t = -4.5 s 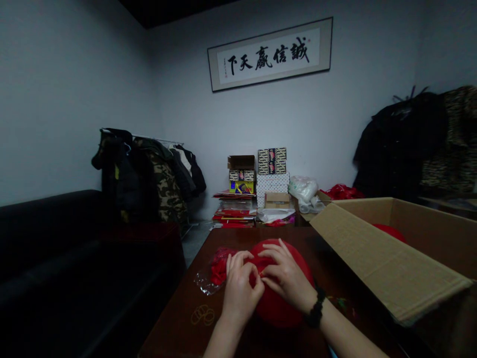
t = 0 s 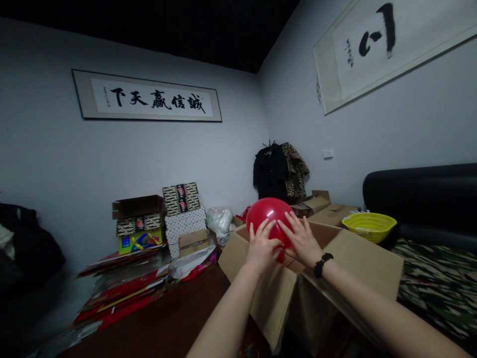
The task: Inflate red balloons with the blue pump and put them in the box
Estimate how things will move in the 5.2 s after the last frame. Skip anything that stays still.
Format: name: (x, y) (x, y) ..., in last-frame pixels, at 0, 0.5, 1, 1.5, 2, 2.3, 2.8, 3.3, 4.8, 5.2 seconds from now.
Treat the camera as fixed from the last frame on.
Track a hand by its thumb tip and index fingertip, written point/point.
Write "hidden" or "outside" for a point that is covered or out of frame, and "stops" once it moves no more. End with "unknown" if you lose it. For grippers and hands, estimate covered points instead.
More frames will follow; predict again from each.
inflated red balloon: (271, 226) (292, 227) (302, 251) (294, 246) stops
left hand: (280, 249)/(282, 246) (283, 253)/(284, 245) (273, 259)/(274, 249) (261, 274)/(261, 262) (229, 335)/(234, 312) outside outside outside outside outside
right hand: (283, 247)/(279, 222) (297, 245)/(287, 224) (295, 244)/(289, 225) (275, 263)/(268, 241) (245, 331)/(232, 298) outside outside outside outside outside

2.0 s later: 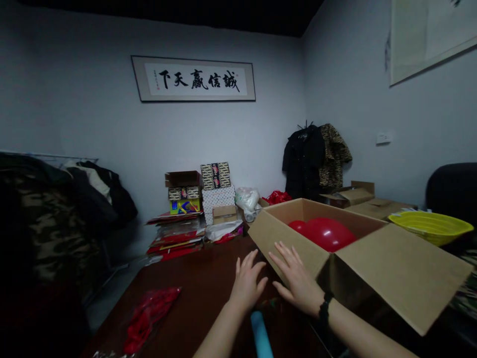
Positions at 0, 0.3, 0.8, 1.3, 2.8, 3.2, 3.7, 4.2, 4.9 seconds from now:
clear bag of red balloons: (147, 318) (147, 318) (147, 318) (147, 318) (156, 328) (147, 321) (134, 333) (132, 340) (125, 341)
left hand: (263, 280)/(267, 266) (231, 325)/(237, 304) outside/(158, 342) outside/(117, 343) (144, 310)/(144, 313) (139, 293)/(145, 288) (125, 294)/(131, 291) (114, 319)/(115, 311) outside/(142, 357)
right hand: (278, 280)/(269, 254) (248, 325)/(238, 294) outside/(199, 327) outside/(184, 337) (159, 327)/(162, 302) (158, 331)/(165, 300) (154, 345)/(160, 308) (155, 355)/(160, 317) outside/(161, 342)

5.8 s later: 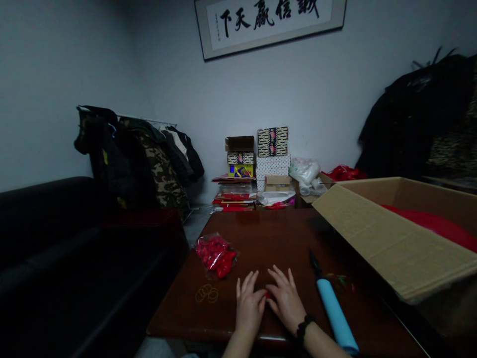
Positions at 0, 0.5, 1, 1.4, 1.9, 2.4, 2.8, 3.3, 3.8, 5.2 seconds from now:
small red balloon: (268, 294) (270, 293) (273, 288) (267, 282) (264, 283) (243, 259) (242, 259) (249, 259) (249, 257) (240, 253)
blue hand pump: (328, 296) (328, 296) (328, 296) (328, 296) (320, 287) (285, 300) (284, 304) (285, 302) (285, 305) (278, 299)
left hand: (260, 298)/(269, 294) (265, 306)/(270, 299) (270, 284)/(275, 287) (266, 284)/(269, 282) (265, 286)/(268, 288) (242, 259)/(243, 257) (239, 260)/(243, 257) (250, 259)/(254, 259) (252, 260)/(257, 256) (242, 247)/(243, 256)
right hand: (272, 298)/(264, 288) (279, 281)/(275, 281) (278, 289)/(270, 287) (299, 289)/(301, 273) (316, 290)/(323, 284) (288, 308)/(283, 290) (290, 314)/(282, 294) (290, 311)/(283, 293) (288, 315)/(282, 302) (278, 313)/(277, 298)

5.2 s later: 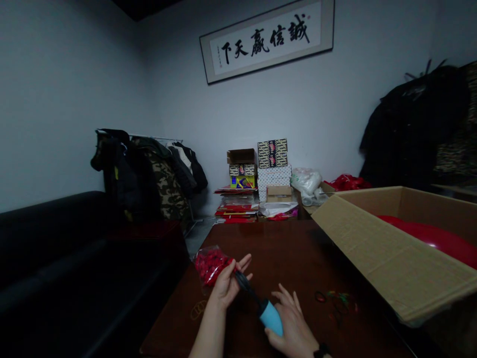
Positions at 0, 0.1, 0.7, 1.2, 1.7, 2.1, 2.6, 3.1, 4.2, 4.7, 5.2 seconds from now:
small red balloon: (233, 266) (233, 265) (239, 267) (234, 270) (221, 246) (232, 250) (245, 266) (235, 254) (255, 272) (253, 279) (253, 280)
blue hand pump: (271, 317) (272, 318) (272, 322) (267, 327) (274, 344) (282, 344) (277, 326) (284, 346) (277, 330) outside (280, 343)
left hand: (235, 261)/(236, 270) (236, 259)/(238, 266) (246, 263)/(248, 271) (241, 263)/(243, 273) (229, 254)/(230, 264) (244, 259)/(244, 270) (256, 265)/(256, 276) (245, 254)/(244, 265) (264, 273)/(264, 286) (263, 288)/(263, 297) (262, 288)/(264, 297)
right hand: (270, 332)/(271, 316) (270, 333)/(270, 316) (269, 334)/(269, 318) (266, 340)/(266, 325) outside/(276, 342) outside/(281, 339) (276, 335)/(280, 321) outside/(289, 344) (275, 334)/(284, 328) unknown

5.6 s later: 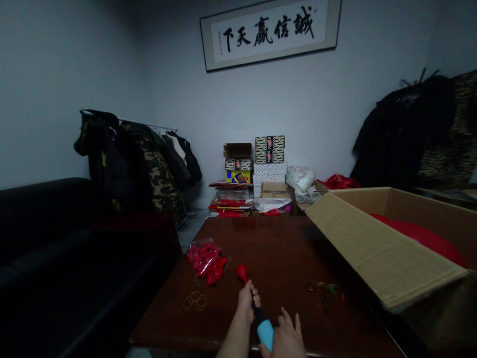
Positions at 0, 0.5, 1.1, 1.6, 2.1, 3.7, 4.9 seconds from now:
small red balloon: (241, 271) (239, 272) (250, 264) (242, 260) (239, 252) (240, 242) (239, 249)
blue hand pump: (266, 333) (268, 344) (267, 316) (280, 339) (289, 339) (283, 333) (281, 340)
left hand: (251, 277)/(251, 289) (248, 281)/(249, 289) (255, 274)/(256, 282) (251, 266)/(251, 274) (249, 257)/(248, 264) (250, 246)/(249, 253) (248, 256)/(247, 263)

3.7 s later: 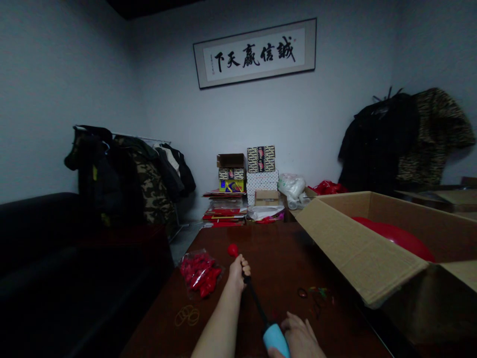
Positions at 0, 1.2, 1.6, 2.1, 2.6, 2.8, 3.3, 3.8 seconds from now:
small red balloon: (233, 251) (232, 258) (235, 264) (234, 260) (233, 265) (239, 264) (234, 261) (225, 257)
blue hand pump: (275, 339) (274, 347) (257, 317) (272, 346) (277, 344) (267, 321) (265, 325) (280, 341)
left hand: (243, 254)/(242, 261) (241, 264)/(240, 271) (246, 270)/(247, 277) (242, 267)/(242, 274) (242, 271)/(240, 278) (249, 271)/(248, 280) (246, 266)/(246, 275) (237, 258)/(235, 267)
right hand: (274, 346)/(279, 335) (273, 350)/(277, 342) (253, 312)/(262, 309) (273, 351)/(277, 343) (276, 347)/(281, 349) (264, 315)/(270, 319) (263, 327)/(270, 327) unknown

